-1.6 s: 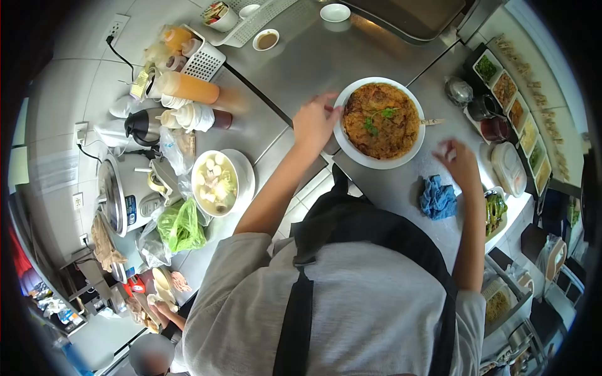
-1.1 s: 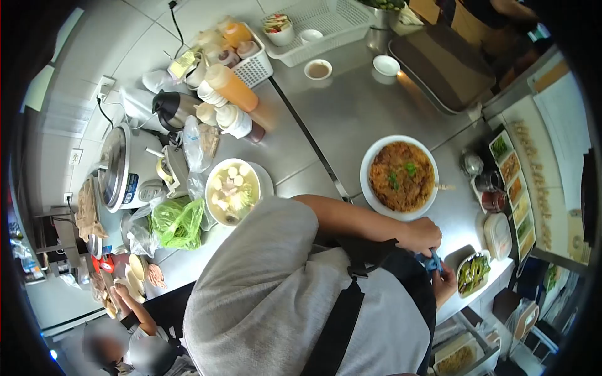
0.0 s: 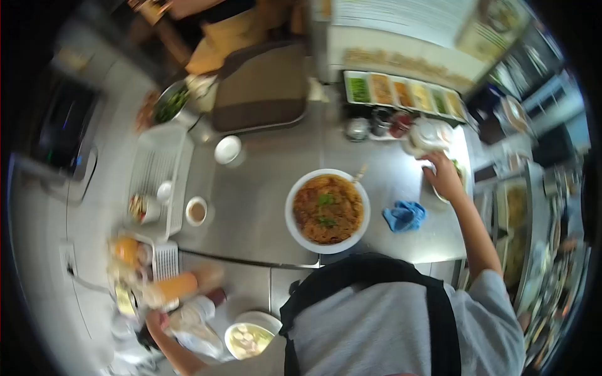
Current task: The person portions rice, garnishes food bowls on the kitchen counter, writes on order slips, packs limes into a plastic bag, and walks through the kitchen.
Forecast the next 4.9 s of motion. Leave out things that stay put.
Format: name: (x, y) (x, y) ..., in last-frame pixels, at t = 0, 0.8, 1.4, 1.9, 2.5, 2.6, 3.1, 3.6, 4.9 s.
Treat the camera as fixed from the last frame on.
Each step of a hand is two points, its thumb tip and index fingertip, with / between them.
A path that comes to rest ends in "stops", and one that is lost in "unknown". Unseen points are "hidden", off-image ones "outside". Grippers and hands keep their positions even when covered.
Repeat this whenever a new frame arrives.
clear plastic tub with hinged lid: (429, 137) (433, 134) (442, 134) (425, 134) (422, 134) (423, 133) (439, 136) (443, 140) (432, 137)
small white bowl: hidden (177, 265) (409, 171) stops
metal tongs: hidden hidden (468, 108) (472, 109) (480, 124) (484, 127) (498, 175) (478, 169) (456, 157)
left hand: (156, 307)/(160, 312) (165, 274)/(162, 264) (407, 155)/(401, 146) (449, 141)/(439, 121) (448, 136)/(439, 121) (449, 137)/(440, 120) (453, 129)/(444, 119) (452, 142)/(450, 126) (435, 124)/(437, 123)
right hand: (427, 170)/(423, 161) (450, 131)/(457, 129) (473, 116)/(471, 106) (480, 114)/(476, 112) (482, 137)/(483, 128) (488, 142)/(488, 135) (498, 183)/(495, 179) (483, 183)/(480, 176) (464, 167)/(463, 158)

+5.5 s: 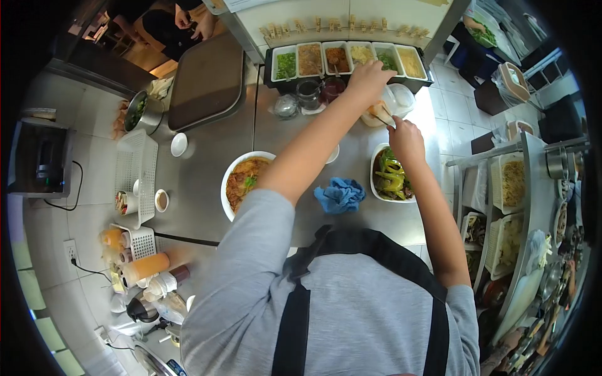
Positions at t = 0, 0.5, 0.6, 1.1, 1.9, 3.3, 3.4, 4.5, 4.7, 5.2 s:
small white bowl: (333, 153) (327, 147) (332, 142) (345, 126) stops
metal tongs: (387, 118) (384, 115) (384, 115) (356, 128) (378, 112) (381, 109) (381, 109) (352, 134) (372, 121) (417, 65)
left hand: (376, 85)/(390, 75) (329, 162)/(323, 127) (335, 157)/(329, 123) (351, 142)/(334, 102) (350, 143)/(334, 107) stops
right hand: (392, 128)/(395, 120) (397, 128)/(396, 121) (398, 127)/(398, 121) (372, 140)/(372, 130) (392, 120)/(393, 114) (393, 120)/(396, 114) (391, 119)/(393, 113) (368, 146)/(368, 134) (382, 137)/(384, 126) (421, 70)/(426, 68)

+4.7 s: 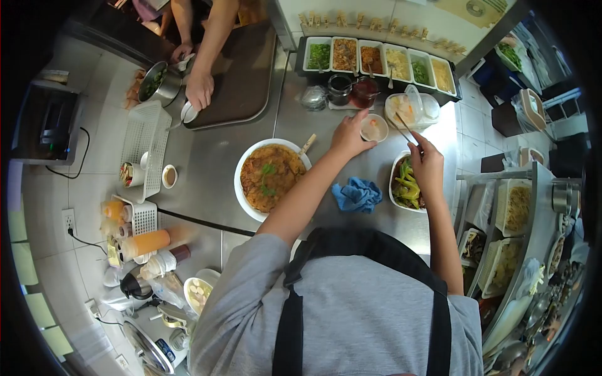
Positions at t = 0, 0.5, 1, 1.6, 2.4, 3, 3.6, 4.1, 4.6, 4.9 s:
small white bowl: (373, 128) (372, 129) (372, 130) (349, 128) (294, 100) (297, 98) (302, 91) (309, 84) (281, 93) (217, 142)
metal tongs: (405, 130) (450, 80) (447, 83) (447, 83) (447, 83) hidden hidden hidden hidden hidden
small metal spoon: hidden (320, 67) (320, 67) (318, 64) (315, 61) (302, 67) (335, 51) (323, 84) (330, 62) hidden
left hand: (375, 144)/(366, 111) (374, 144)/(367, 111) (374, 145)/(366, 111) (354, 142)/(337, 99) (296, 109)/(266, 77) (299, 107)/(269, 77) (305, 100)/(275, 69) (312, 94)/(283, 63) (285, 102)/(249, 77) (222, 146)/(190, 139)
right hand: (410, 146)/(413, 135) (453, 85)/(457, 84) (409, 112)/(410, 102) (347, 72)/(354, 71) (309, 61)/(328, 65) (302, 66)/(320, 73) (338, 49)/(343, 59) (333, 87)/(343, 91) (325, 63)/(338, 71) (317, 66)/(334, 69)

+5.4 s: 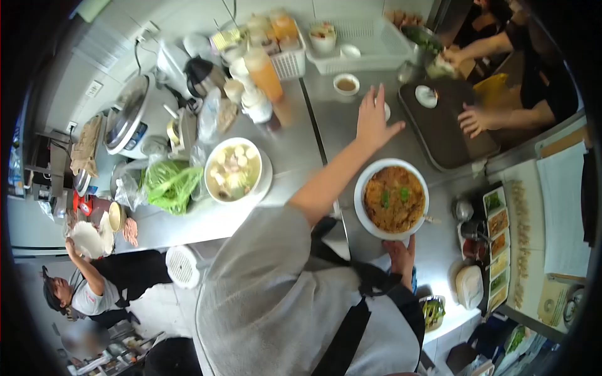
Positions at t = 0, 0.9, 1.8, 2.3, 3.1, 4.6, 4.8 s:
purple order slip: hidden hidden (206, 126) (181, 147) (314, 148) (305, 138) (304, 138)
blue pen: hidden hidden hidden hidden (401, 42) (319, 153) (317, 154)
right hand: (397, 241)/(411, 231) (398, 276)/(401, 274) (410, 176)/(414, 154) outside (404, 38)/(400, 39) (309, 150)/(309, 148) (305, 155)/(306, 150)

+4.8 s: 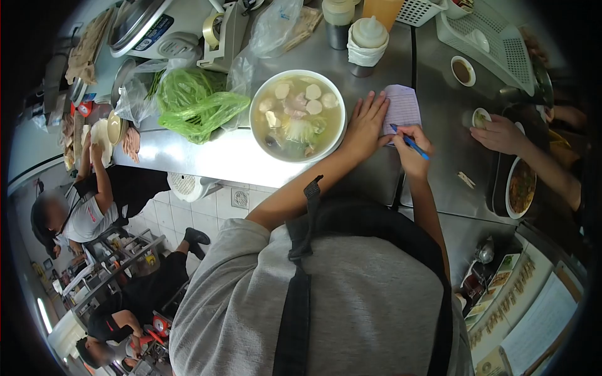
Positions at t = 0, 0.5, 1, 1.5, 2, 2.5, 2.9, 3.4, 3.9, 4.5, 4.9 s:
purple order slip: (402, 111) (401, 122) (430, 128) (566, 105) hidden hidden hidden hidden hidden hidden hidden
blue pen: (411, 143) (445, 147) (474, 158) (583, 172) hidden hidden hidden hidden hidden hidden hidden
left hand: (389, 137)/(388, 100) (395, 137)/(393, 104) (414, 143)/(422, 98) (425, 161)/(441, 116) (404, 174)/(417, 147) (402, 178)/(418, 151) (397, 178)/(410, 150) (401, 182)/(415, 156) (396, 180)/(413, 157) (392, 186)/(410, 166) (398, 197)/(421, 181)
right hand: (397, 135)/(401, 130) (433, 124)/(434, 120) (460, 133)/(467, 138) unknown

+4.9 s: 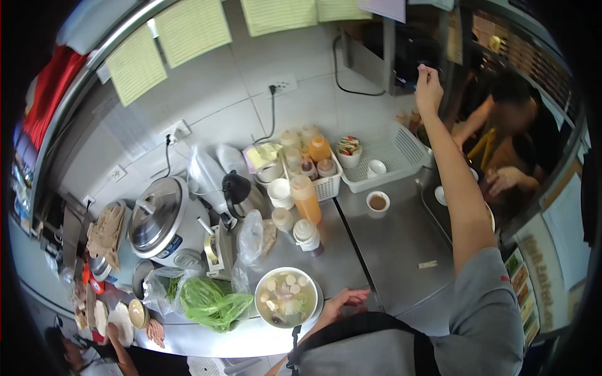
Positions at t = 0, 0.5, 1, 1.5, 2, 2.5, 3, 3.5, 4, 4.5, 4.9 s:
blue pen: (418, 87) (410, 84) (435, 130) (327, 258) (324, 253) stops
wooden clothespin: (428, 265) (428, 265) (428, 265) (428, 265) (428, 265) (428, 265) (428, 265) (428, 265) (453, 265) (541, 275) hidden
left hand: (362, 309)/(365, 291) (415, 324)/(427, 309) (371, 321)/(378, 304) (373, 338)/(386, 321) (429, 353)/(442, 343) (441, 373)/(450, 364) outside/(377, 371) (260, 324)/(259, 316) (260, 301)/(263, 295) (267, 304)/(267, 296) (264, 300)/(266, 294)
right hand: (421, 69)/(419, 72) (425, 91)/(427, 90) (449, 156)/(447, 152) (337, 268)/(342, 262) (548, 301)/(545, 301) (552, 324)/(554, 319) (539, 333)/(534, 330) (419, 303)/(418, 303) (455, 273)/(461, 272) (542, 277)/(545, 275) (543, 260)/(544, 261)

